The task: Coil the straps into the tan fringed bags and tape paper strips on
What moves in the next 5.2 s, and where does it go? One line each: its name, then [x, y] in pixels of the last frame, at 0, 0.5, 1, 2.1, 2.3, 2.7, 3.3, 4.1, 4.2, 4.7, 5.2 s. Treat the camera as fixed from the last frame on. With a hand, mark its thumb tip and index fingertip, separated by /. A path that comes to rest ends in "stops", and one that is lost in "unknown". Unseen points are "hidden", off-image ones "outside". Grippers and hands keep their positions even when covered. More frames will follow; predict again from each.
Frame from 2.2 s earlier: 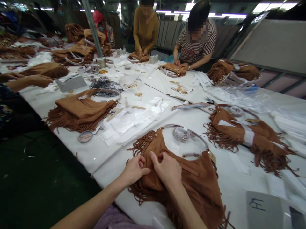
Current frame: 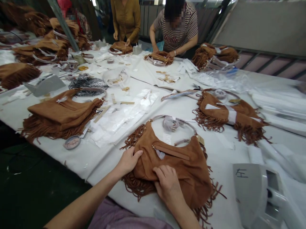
left hand: [140, 150]/[139, 153] [137, 149]/[133, 153] [140, 147]/[137, 149] [135, 148]/[130, 150] [138, 148]/[132, 150] [140, 148]/[134, 149] [140, 148]/[135, 149] [140, 148]/[135, 150] [137, 150]/[133, 149] [147, 194]/[160, 191] [143, 201]/[150, 196]
right hand: [158, 176]/[157, 170] [228, 203]/[215, 203] [214, 182]/[208, 184] [202, 180]/[204, 184] [205, 176]/[207, 180] [207, 177]/[213, 175] [187, 216]/[178, 207] outside outside [185, 227]/[174, 217] [195, 224]/[189, 212]

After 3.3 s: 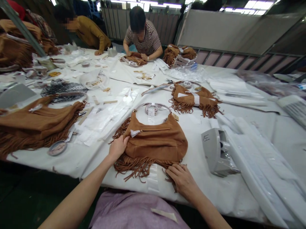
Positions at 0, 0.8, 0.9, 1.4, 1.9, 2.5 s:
left hand: [128, 137]/[124, 140] [128, 137]/[124, 141] [126, 138]/[122, 139] [141, 172]/[151, 165] [137, 176]/[143, 170] [161, 152]/[162, 146]
right hand: [173, 176]/[166, 172] [181, 190]/[174, 187] [181, 191]/[174, 189] [172, 183]/[163, 179] [177, 177]/[172, 169] [170, 155]/[175, 144]

